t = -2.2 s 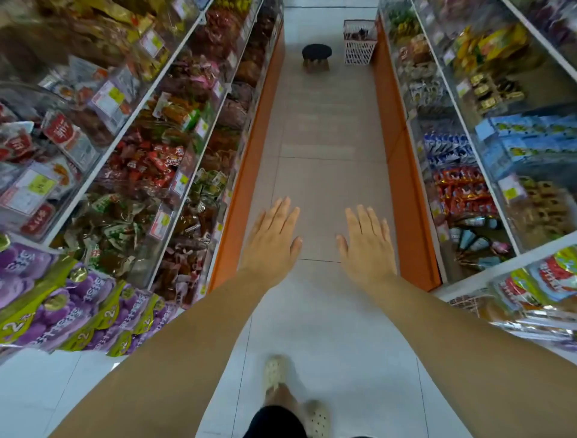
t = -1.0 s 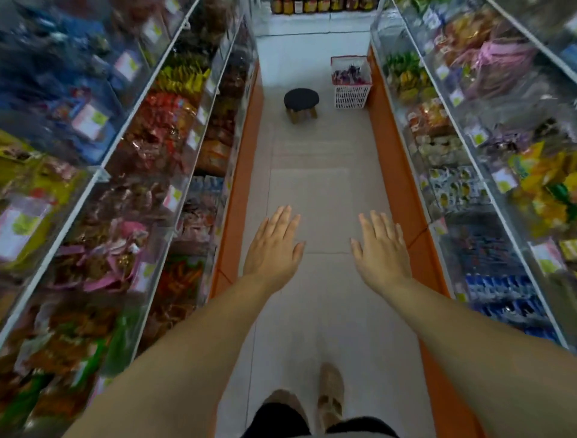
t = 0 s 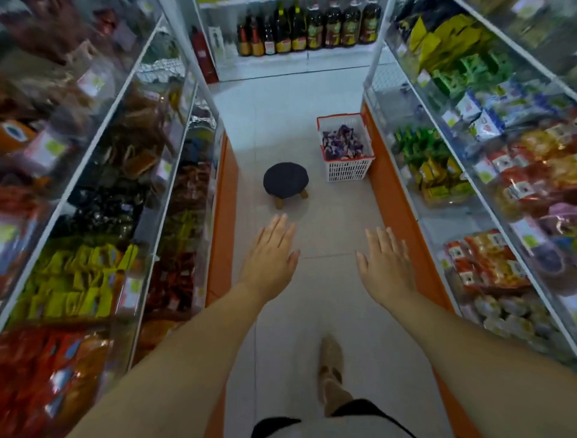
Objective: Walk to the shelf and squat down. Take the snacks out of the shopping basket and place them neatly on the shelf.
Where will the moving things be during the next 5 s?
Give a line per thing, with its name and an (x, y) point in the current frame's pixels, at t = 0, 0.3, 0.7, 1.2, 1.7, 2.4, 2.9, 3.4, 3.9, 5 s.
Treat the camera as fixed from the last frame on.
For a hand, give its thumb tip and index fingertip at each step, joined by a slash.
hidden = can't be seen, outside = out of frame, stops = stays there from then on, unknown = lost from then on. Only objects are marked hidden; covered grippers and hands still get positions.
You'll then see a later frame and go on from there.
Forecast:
purple and white cookie packet: hidden hidden hidden hidden hidden hidden hidden (343, 138) (352, 114) (401, 91)
left hand: (296, 244)/(292, 216) (296, 156)/(292, 136) (296, 95)/(294, 92) (329, 48)/(332, 38) (349, 37)/(354, 30) (343, 88)/(348, 91) (340, 137)/(345, 136) (339, 136)/(346, 134) (347, 110)/(355, 105) (367, 86)/(374, 78)
right hand: (362, 249)/(372, 225) (346, 160)/(354, 143) (339, 101)/(349, 90) (356, 63)/(365, 66) (372, 49)/(380, 49) (355, 102)/(363, 102) (353, 140)/(359, 137) (349, 134)/(354, 135) (349, 109)/(352, 109) (397, 84)/(407, 89)

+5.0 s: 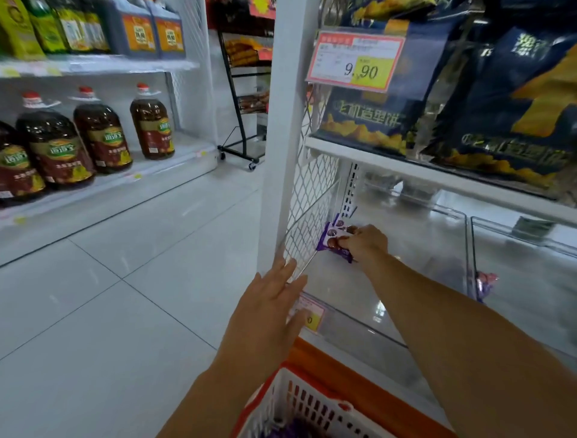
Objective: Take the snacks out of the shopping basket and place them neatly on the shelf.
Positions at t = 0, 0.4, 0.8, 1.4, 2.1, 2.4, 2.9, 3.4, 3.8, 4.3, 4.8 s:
purple and white cookie packet: hidden hidden hidden hidden outside outside outside (376, 302) (330, 259) (331, 256) (335, 252)
left hand: (309, 304)/(309, 266) (311, 311)/(310, 268) (323, 390)/(322, 343) outside outside outside outside (340, 329)/(334, 299) (308, 307)/(298, 259) (304, 314)/(299, 266) (318, 434)/(323, 396)
right hand: (332, 235)/(358, 234) (340, 239)/(375, 236) (386, 295)/(383, 272) outside outside outside outside (372, 307)/(388, 291) (323, 259)/(348, 246) (328, 250)/(364, 242) (364, 367)/(361, 349)

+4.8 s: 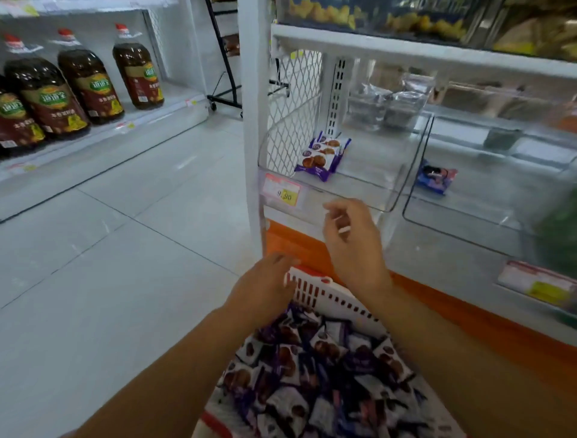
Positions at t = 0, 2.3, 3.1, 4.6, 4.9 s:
purple and white cookie packet: hidden hidden hidden (352, 333) (344, 313)
left hand: (298, 276)/(302, 256) (279, 191)/(282, 157) (309, 299)/(314, 286) (346, 323)/(348, 316) (340, 298)/(339, 292)
right hand: (328, 215)/(325, 202) (303, 170)/(318, 166) (344, 235)/(337, 228) (365, 330)/(352, 325) (352, 325)/(348, 295)

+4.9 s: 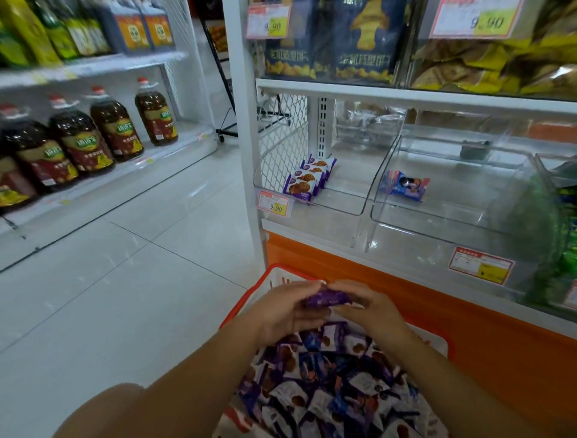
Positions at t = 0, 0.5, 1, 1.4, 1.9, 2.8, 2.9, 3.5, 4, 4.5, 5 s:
purple and white cookie packet: (325, 299) (311, 269) (303, 174) (291, 196) stops
purple and white cookie packet: hidden hidden hidden hidden hidden (296, 349) (303, 334) (306, 246) (298, 201) (290, 209) (289, 209)
left hand: (321, 286)/(322, 283) (308, 278)/(308, 260) (267, 196)/(265, 172) (266, 202)/(269, 178) (262, 222)/(256, 205) (301, 362)/(292, 330) (308, 354)/(298, 324) (294, 240)/(301, 231) (264, 199)/(266, 173) (265, 205)/(270, 178) (261, 212)/(261, 188)
right hand: (332, 309)/(326, 282) (326, 278)/(323, 264) (298, 186)/(312, 178) (289, 197)/(305, 191) (304, 159)/(307, 148) (313, 339)/(313, 334) (305, 331)/(307, 325) (305, 247)/(307, 240) (288, 200)/(298, 198) (277, 206)/(286, 208) (289, 182)/(300, 180)

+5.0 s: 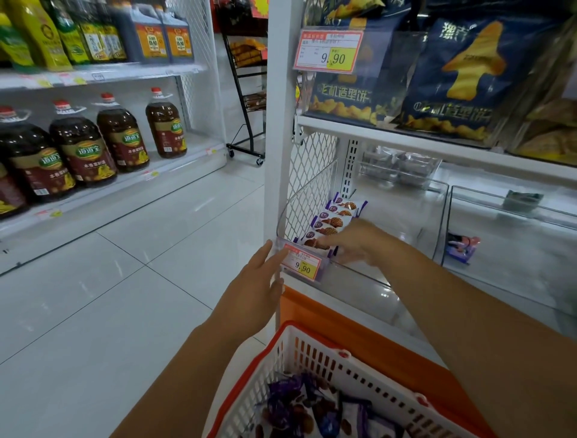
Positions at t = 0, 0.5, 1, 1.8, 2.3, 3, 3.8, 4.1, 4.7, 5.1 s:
blue and pink cookie packet: hidden hidden outside outside (387, 437) outside (475, 388) (486, 261) (449, 252) (455, 259)
left hand: (287, 276)/(288, 242) (327, 435)/(335, 420) outside outside (372, 437)/(377, 435) (387, 436)/(389, 417) (440, 359)/(442, 338) (447, 270)/(437, 227) (447, 269)/(445, 229) (416, 306)/(408, 267)
right hand: (320, 235)/(331, 230) (378, 401)/(370, 401) outside outside/(389, 424) outside/(389, 429) (409, 423)/(389, 415) (478, 386)/(483, 379) (477, 263)/(496, 270) (441, 254)/(456, 258) (490, 234)/(500, 224)

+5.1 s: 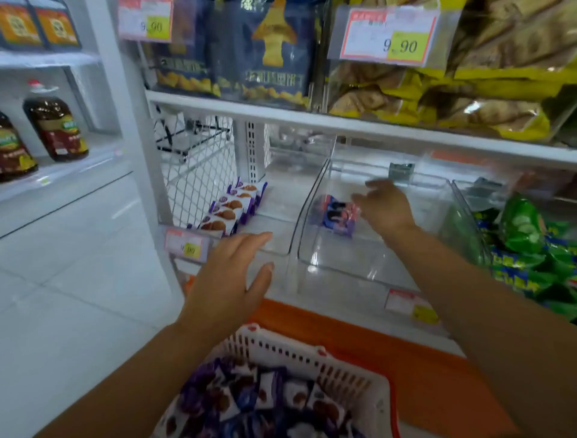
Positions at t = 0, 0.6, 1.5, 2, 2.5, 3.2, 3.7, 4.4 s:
purple and white cookie packet: hidden outside (289, 421) (265, 374) (263, 181) (279, 198) (277, 199) (254, 212)
left hand: (273, 262)/(272, 229) outside/(277, 433) (279, 428)/(282, 410) (259, 384)/(264, 371) (200, 235)/(201, 206) (190, 247)/(200, 228) (192, 244)/(199, 217) (259, 367)/(266, 350)
right hand: (351, 195)/(362, 186) outside (297, 411)/(287, 409) (271, 382)/(271, 365) (255, 176)/(269, 168) (278, 195)/(286, 190) (271, 200)/(285, 198) (265, 334)/(257, 331)

